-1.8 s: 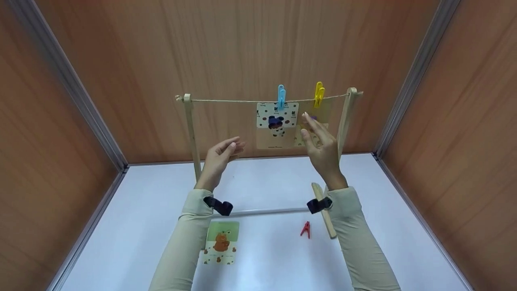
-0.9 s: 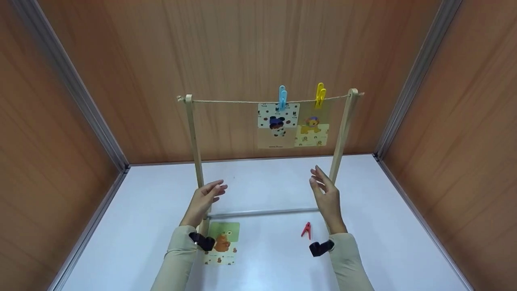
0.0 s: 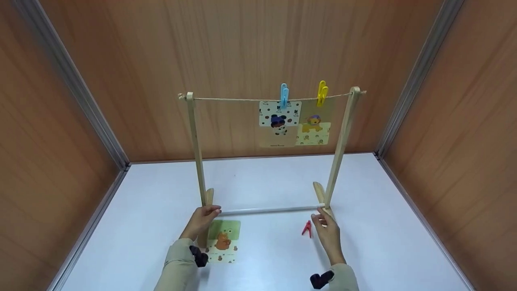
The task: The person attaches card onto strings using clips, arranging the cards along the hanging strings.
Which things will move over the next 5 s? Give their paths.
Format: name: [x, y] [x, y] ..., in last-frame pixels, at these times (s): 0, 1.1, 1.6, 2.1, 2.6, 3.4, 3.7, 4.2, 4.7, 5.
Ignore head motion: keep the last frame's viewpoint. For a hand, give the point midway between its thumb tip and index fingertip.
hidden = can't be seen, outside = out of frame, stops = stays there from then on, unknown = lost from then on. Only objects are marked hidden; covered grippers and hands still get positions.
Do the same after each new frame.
left hand: [216, 210] [217, 224] stops
right hand: [312, 212] [303, 230] [304, 230] [303, 229] [303, 231] [305, 233] [304, 232] [305, 232] [307, 231] [309, 228]

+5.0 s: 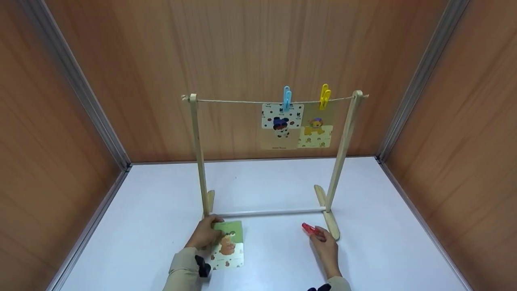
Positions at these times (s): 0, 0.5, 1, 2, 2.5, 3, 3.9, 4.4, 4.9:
green card with orange bear: [227, 244] [228, 242] [232, 240] [233, 232] [234, 217] [234, 204] [236, 183] [237, 174] [237, 165]
red clothespin: [310, 230] [310, 230] [309, 231] [300, 227] [290, 218] [282, 207] [271, 182] [266, 171] [261, 159]
left hand: [220, 228] [218, 222] [218, 218] [218, 212] [216, 201] [216, 187] [216, 166] [218, 156] [215, 148]
right hand: [310, 231] [311, 227] [311, 226] [300, 223] [289, 214] [282, 201] [270, 176] [265, 165] [260, 153]

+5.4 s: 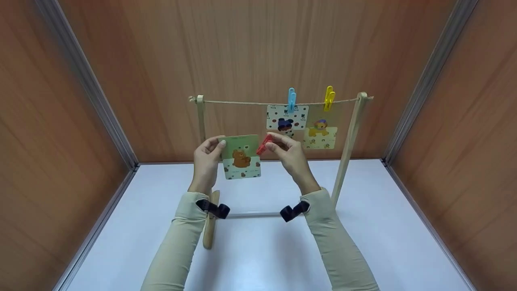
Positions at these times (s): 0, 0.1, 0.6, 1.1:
green card with orange bear: [242, 157] [241, 154] [241, 147] [243, 140]
red clothespin: [264, 145] [263, 142] [260, 130] [261, 115]
left hand: [221, 140] [221, 137] [220, 129] [224, 121]
right hand: [264, 139] [263, 137] [261, 124] [261, 110]

